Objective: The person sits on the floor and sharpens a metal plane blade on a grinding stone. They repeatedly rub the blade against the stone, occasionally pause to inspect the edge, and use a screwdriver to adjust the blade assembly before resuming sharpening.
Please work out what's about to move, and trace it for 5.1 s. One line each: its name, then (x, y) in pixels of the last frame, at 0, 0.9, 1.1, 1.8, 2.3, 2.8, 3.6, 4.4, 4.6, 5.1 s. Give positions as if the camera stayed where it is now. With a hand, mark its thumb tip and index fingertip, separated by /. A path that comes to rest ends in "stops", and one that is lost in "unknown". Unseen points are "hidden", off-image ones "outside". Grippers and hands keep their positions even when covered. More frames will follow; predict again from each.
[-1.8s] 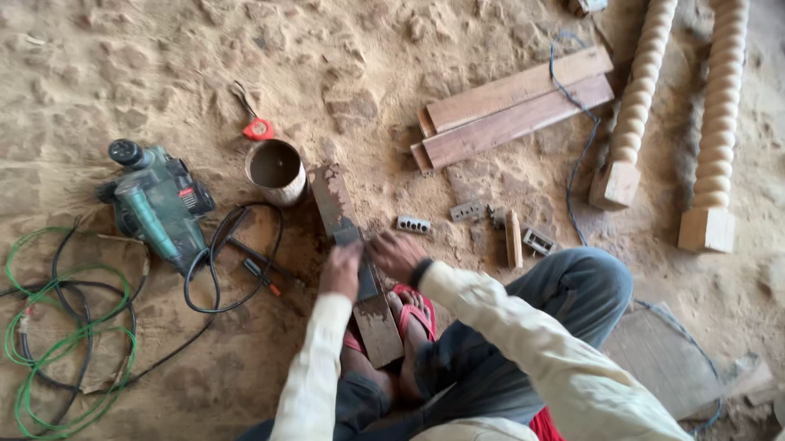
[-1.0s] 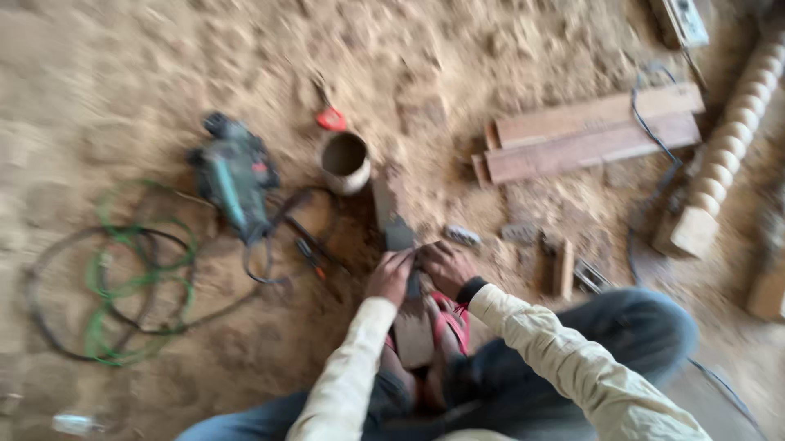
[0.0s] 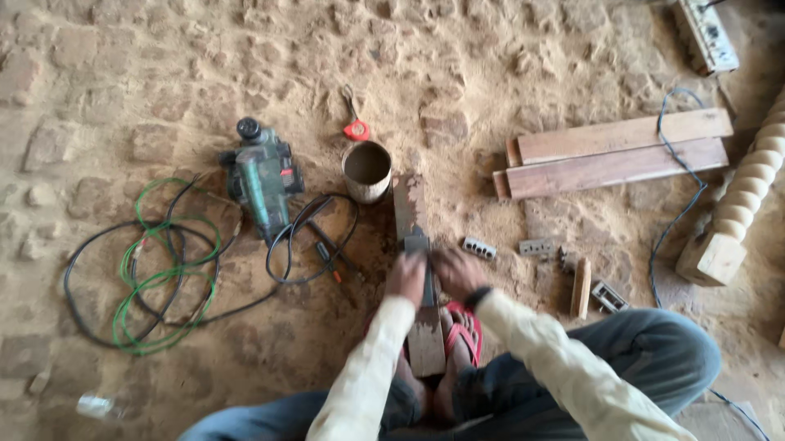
metal plane blade assembly: (428, 254) (429, 280) (424, 240) (432, 259) (431, 268) (429, 274) (426, 249) (435, 294) (429, 245) (429, 246)
left hand: (418, 270)/(423, 255) (421, 287)/(427, 273) (418, 251)/(421, 245) (420, 267)/(421, 253) (421, 281)/(429, 265) (418, 290)/(425, 274) (418, 256)/(421, 247) (425, 305)/(431, 290) (420, 260)/(424, 247) (421, 262)/(416, 250)
right hand: (443, 266)/(435, 256) (442, 286)/(433, 274) (440, 258)/(432, 248) (442, 267)/(437, 258) (441, 280)/(435, 271) (440, 291)/(435, 275) (438, 260)/(429, 248) (444, 306)/(438, 290) (442, 263)/(436, 252) (443, 270)/(433, 258)

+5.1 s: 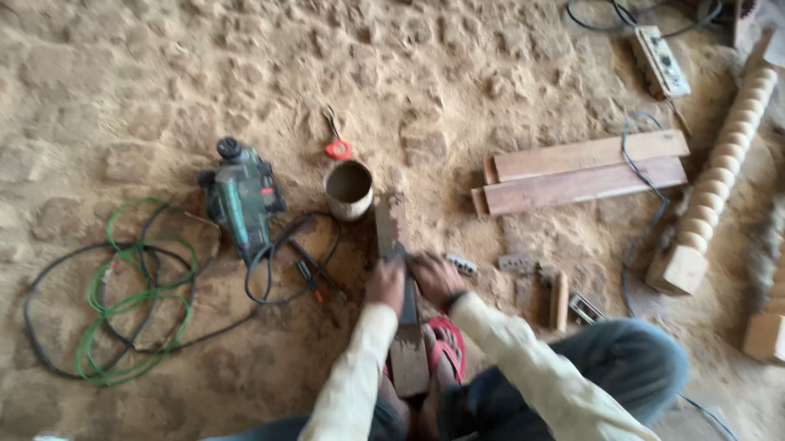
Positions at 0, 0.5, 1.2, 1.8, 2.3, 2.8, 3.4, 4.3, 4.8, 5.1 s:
metal plane blade assembly: (406, 260) (404, 264) (408, 265) (405, 281) (405, 276) (399, 282) (408, 299) (399, 268) (391, 272) (382, 251)
left hand: (398, 275)/(393, 264) (397, 275)/(399, 265) (400, 272)/(400, 265) (396, 291)/(403, 274) (395, 289)/(400, 272) (391, 301)/(398, 282) (400, 312)/(404, 297) (390, 289)/(396, 279) (380, 280)/(388, 271) (373, 275)/(376, 262)
right hand: (420, 282)/(410, 270) (420, 280)/(409, 266) (417, 272)/(408, 262) (416, 289)/(409, 279) (415, 283)/(407, 274) (413, 295)/(406, 283) (420, 310)/(413, 295) (411, 284)/(400, 272) (402, 282)/(391, 274) (397, 270)/(386, 256)

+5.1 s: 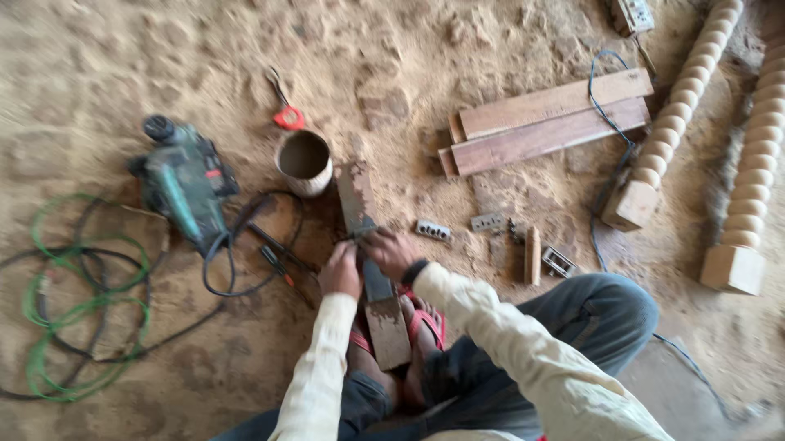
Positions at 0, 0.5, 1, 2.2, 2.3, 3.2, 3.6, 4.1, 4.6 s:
metal plane blade assembly: (361, 239) (352, 248) (360, 258) (310, 157) (316, 162) (387, 253) (389, 255) (391, 252) (392, 249)
left hand: (354, 264)/(355, 251) (351, 266)/(349, 255) (356, 270)/(355, 260) (319, 162)/(319, 160) (312, 169)/(311, 164) (383, 268)/(378, 251) (386, 267)/(382, 240) stops
right hand: (378, 257)/(365, 244) (372, 269)/(358, 253) (374, 276)/(364, 259) (423, 269)/(421, 238) (424, 262)/(420, 234) (404, 277)/(401, 240) (410, 276)/(407, 249) stops

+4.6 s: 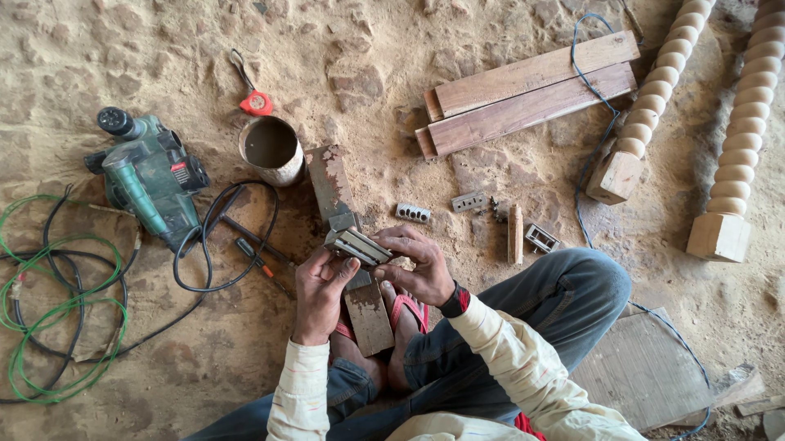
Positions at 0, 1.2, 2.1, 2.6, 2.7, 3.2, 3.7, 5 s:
metal plane blade assembly: (359, 246) (359, 249) (359, 247) (360, 248) (360, 248) (360, 247) (365, 240) (389, 252)
left hand: (356, 261)/(351, 232) (354, 260)/(352, 231) (354, 259)/(356, 247) (354, 261)/(355, 248) (353, 261)/(355, 246) (353, 260)/(355, 251) (361, 256)/(358, 250) (265, 265)/(244, 256)
right hand: (378, 275)/(375, 242) (374, 281)/(372, 239) (372, 279)/(370, 236) (371, 280)/(370, 233) (371, 279)/(369, 232) (371, 277)/(368, 234) (370, 273)/(373, 222) (404, 227)/(379, 234)

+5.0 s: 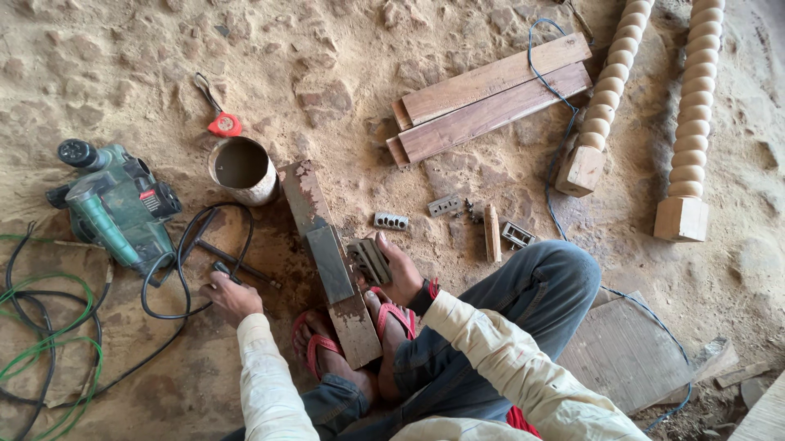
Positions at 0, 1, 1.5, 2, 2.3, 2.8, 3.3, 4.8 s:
screwdriver with green and orange handle: (233, 279) (260, 295) (256, 294) (260, 292) (266, 294) (236, 303) (272, 306) (230, 274)
left hand: (244, 285)/(222, 278) (265, 300)/(229, 280) (254, 293)/(214, 284) (254, 287)/(243, 277) (258, 287)/(250, 273) (225, 289)/(229, 288) (271, 296)/(264, 300) (245, 281)/(234, 285)
right hand: (382, 235)/(358, 243) (365, 245)/(366, 235) (370, 247)/(370, 235) (369, 247)/(368, 236) (372, 243)/(360, 233) (386, 226)/(362, 239) (381, 227)/(360, 238) (378, 224)/(358, 236)

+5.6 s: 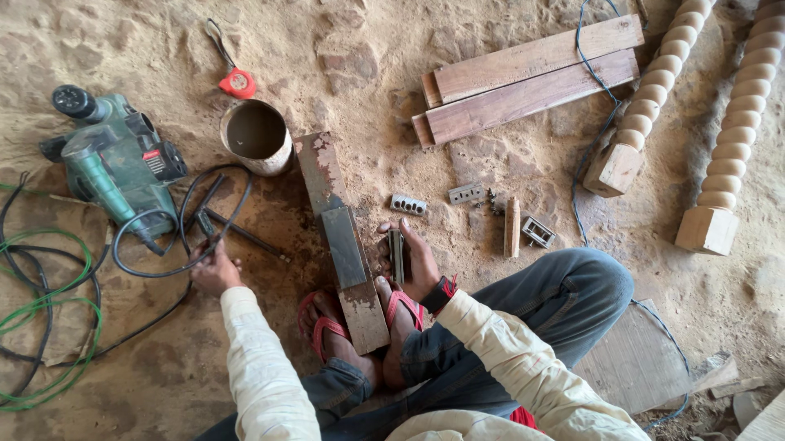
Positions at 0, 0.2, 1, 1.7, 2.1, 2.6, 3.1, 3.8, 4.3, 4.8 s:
metal plane blade assembly: (396, 255) (396, 257) (413, 248) (403, 268) (404, 279) (402, 280) (400, 283) (385, 288) (383, 292) (379, 298)
screwdriver with green and orange handle: (212, 240) (214, 243) (307, 301) (297, 329) (320, 321) (327, 312) (324, 311) (324, 338) (327, 352) (320, 362)
left hand: (222, 243)/(212, 244) (217, 241)/(215, 250) (306, 286)/(291, 270) (302, 321)/(254, 304) (328, 324)/(277, 297) (341, 315)/(321, 302) (306, 340)/(295, 323) (328, 365)/(332, 328) (337, 365)/(331, 337) (332, 374)/(328, 346)
right hand: (404, 224)/(382, 233) (413, 219)/(383, 234) (435, 209)/(396, 221) (418, 226)/(384, 248) (415, 241)/(385, 262) (409, 244)/(380, 262) (386, 257)/(371, 267) (368, 282)/(360, 286) (370, 289)/(362, 292) (367, 300)/(360, 300)

